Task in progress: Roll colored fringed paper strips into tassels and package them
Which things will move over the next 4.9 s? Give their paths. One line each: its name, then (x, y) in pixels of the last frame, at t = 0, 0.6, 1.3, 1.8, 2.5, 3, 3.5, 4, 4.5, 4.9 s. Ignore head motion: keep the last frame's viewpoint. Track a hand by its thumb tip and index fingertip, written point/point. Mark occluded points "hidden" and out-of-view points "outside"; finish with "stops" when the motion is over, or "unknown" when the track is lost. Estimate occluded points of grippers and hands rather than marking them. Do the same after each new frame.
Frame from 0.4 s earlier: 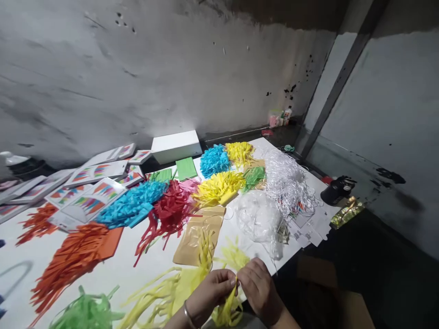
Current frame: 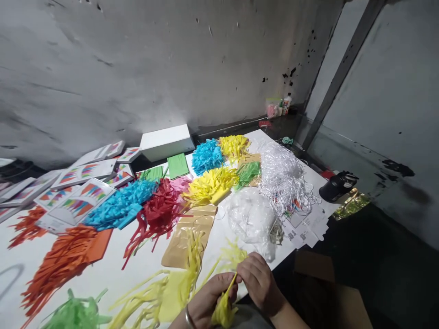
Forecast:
yellow paper tassel: (228, 285) (233, 277) (244, 282) (252, 282) (199, 295) (173, 313) (176, 314) (176, 316) (169, 327) outside
left hand: (236, 278)/(238, 287) (243, 265)/(241, 274) (248, 237)/(248, 244) (250, 231)/(252, 232) (164, 311)/(170, 314) outside outside outside outside outside
right hand: (244, 279)/(234, 274) (247, 266)/(243, 266) (254, 257)/(251, 268) (265, 261)/(262, 272) (172, 317)/outside outside outside outside outside outside/(148, 323)

